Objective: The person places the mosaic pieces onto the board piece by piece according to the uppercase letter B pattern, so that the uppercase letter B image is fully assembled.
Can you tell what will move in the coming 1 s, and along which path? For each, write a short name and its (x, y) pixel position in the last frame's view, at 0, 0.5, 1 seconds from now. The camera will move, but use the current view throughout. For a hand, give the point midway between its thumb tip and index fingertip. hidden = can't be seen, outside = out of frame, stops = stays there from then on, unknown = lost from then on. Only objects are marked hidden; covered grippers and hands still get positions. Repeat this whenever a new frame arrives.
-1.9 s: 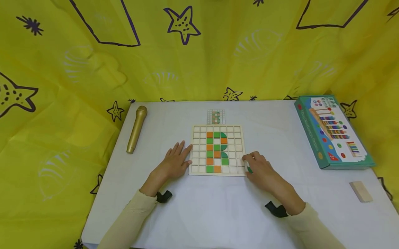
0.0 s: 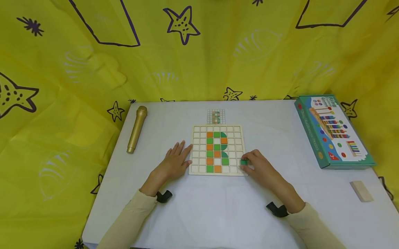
green mosaic piece: (244, 163) (228, 170) hidden
right hand: (245, 165) (229, 174) unknown

